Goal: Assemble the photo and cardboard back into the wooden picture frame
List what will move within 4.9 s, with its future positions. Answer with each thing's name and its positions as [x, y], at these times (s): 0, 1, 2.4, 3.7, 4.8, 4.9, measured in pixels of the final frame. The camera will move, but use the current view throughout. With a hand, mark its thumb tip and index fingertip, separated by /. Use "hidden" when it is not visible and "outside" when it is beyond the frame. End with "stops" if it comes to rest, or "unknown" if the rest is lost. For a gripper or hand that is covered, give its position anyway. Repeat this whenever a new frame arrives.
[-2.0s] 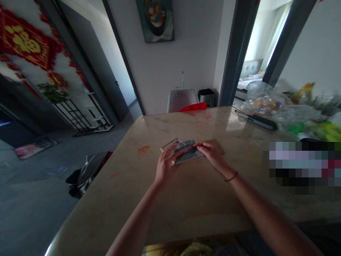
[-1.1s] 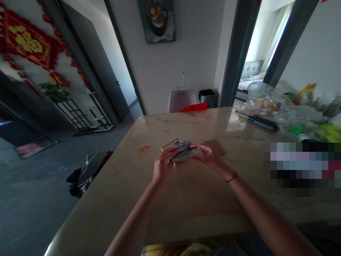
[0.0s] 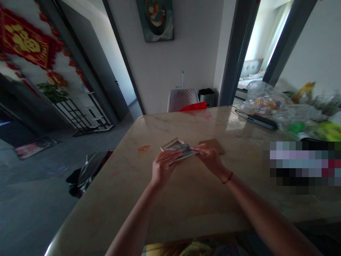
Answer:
small photo print: [182, 151] [178, 151] [187, 146] [180, 146] [194, 144] [194, 143]
left hand: [180, 159]/[183, 155] [170, 148]/[170, 149] [177, 153]/[173, 144] [183, 155]/[183, 159] [175, 158]/[176, 148] [179, 161]/[178, 154]
right hand: [192, 152]/[189, 149] [189, 154]/[189, 152] [198, 143]/[196, 149] [191, 150]/[190, 153] [201, 145]/[202, 146] [201, 145]/[202, 146]

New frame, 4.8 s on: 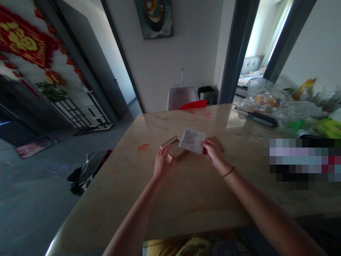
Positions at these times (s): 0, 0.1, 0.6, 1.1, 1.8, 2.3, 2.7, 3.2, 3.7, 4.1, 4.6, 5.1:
small photo print: [193, 142] [193, 141] [195, 139] [195, 140] [188, 147] [187, 145] [187, 148] [186, 149] [187, 151] stops
wooden picture frame: [175, 149] [175, 149] [175, 148] [182, 153] [188, 158] stops
left hand: [174, 156]/[175, 147] [178, 159]/[178, 152] [177, 161]/[176, 156] [179, 164]/[177, 162] [174, 153]/[176, 148] [179, 157]/[181, 151] [181, 157]/[181, 149] [180, 159]/[176, 149] [182, 160]/[179, 153] [184, 164]/[179, 154] [184, 164]/[180, 153] [185, 167]/[180, 152]
right hand: [200, 142]/[201, 144] [200, 143]/[202, 144] [203, 142]/[203, 142] [203, 142]/[203, 142] [197, 144]/[196, 147] [196, 144]/[192, 142] [194, 146]/[193, 139] [193, 148]/[191, 140] [195, 147]/[194, 145] [196, 148]/[195, 146] [195, 148]/[193, 147] [195, 149]/[193, 147]

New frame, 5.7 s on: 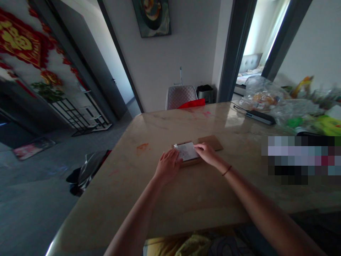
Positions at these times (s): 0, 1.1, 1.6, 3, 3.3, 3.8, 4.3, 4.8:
brown cardboard backing: [210, 143] [210, 143] [210, 143] [210, 143] [210, 143] [207, 144] [198, 134] [180, 147]
right hand: [196, 148]/[192, 147] [196, 153]/[191, 148] [191, 153]/[189, 148] [190, 154]/[187, 151] [198, 146]/[196, 146] [206, 143]/[212, 134] [206, 135]/[206, 133] [187, 152]/[182, 153]

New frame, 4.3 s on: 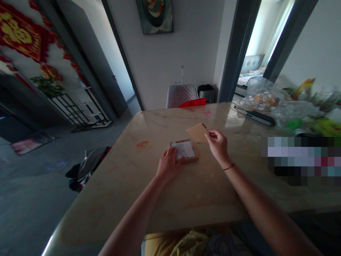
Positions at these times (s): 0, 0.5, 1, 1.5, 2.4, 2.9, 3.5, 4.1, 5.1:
brown cardboard backing: [198, 133] [180, 145] [181, 145] [181, 148] stops
left hand: [183, 157]/[178, 149] [183, 162]/[185, 153] [163, 149]/[166, 148] [175, 153]/[174, 149] [178, 158]/[174, 150] [172, 154]/[172, 150] [177, 159]/[173, 153] [178, 158]/[172, 151] [176, 160]/[171, 154]
right hand: [206, 134]/[206, 132] [187, 151]/[181, 151] [186, 151]/[180, 150] [186, 156]/[181, 155] [186, 157]/[181, 157] [193, 147]/[192, 147] [194, 150]/[191, 149] [192, 150]/[191, 152] [191, 151]/[186, 148]

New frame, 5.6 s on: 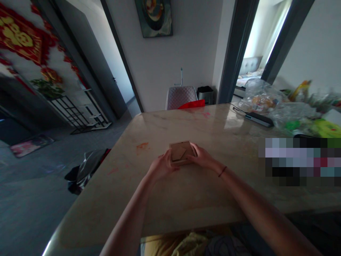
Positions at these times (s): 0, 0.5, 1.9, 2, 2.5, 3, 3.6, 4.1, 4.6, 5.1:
small photo print: hidden hidden [182, 143] [183, 143] [182, 144] [181, 153] [184, 147] [181, 145] [178, 143] [178, 142]
wooden picture frame: [182, 153] [182, 147] [183, 143] [183, 143] [182, 144] [181, 153] [183, 148] [181, 146] [178, 145] [178, 144]
left hand: [178, 167]/[172, 149] [176, 155]/[172, 143] [173, 149]/[172, 145] [175, 151]/[175, 148] [170, 149]/[171, 147] [169, 149]/[170, 147] [176, 154]/[173, 146] [173, 153]/[171, 147] [170, 152]/[166, 145] [170, 150]/[167, 146]
right hand: [187, 157]/[189, 143] [186, 162]/[188, 141] [188, 154]/[183, 151] [188, 154]/[184, 151] [187, 153]/[186, 151] [191, 147]/[189, 144] [193, 145]/[193, 140] [185, 157]/[186, 144] [187, 151]/[187, 145] [189, 147]/[188, 144]

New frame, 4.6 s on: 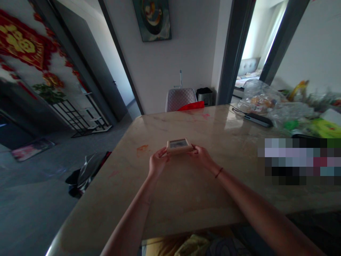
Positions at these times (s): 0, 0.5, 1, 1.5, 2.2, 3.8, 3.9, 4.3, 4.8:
small photo print: [178, 144] [178, 144] [179, 147] [179, 147] [183, 145] [183, 144] [187, 143] [184, 143] [184, 142]
wooden picture frame: [178, 146] [178, 146] [179, 148] [179, 149] [183, 146] [185, 144] [188, 143] [184, 144] [184, 144]
left hand: [171, 154]/[167, 147] [170, 152]/[167, 148] [170, 159]/[169, 152] [168, 160]/[159, 142] [178, 162]/[176, 163] [176, 152]/[180, 148] [176, 153]/[180, 149] [178, 159]/[180, 152] [164, 148]/[163, 165]
right hand: [187, 153]/[187, 146] [189, 149]/[189, 146] [190, 155]/[190, 150] [197, 155]/[185, 142] [192, 145]/[194, 142] [185, 153]/[187, 144] [187, 149]/[189, 143] [192, 148]/[192, 145] [202, 138]/[203, 153]

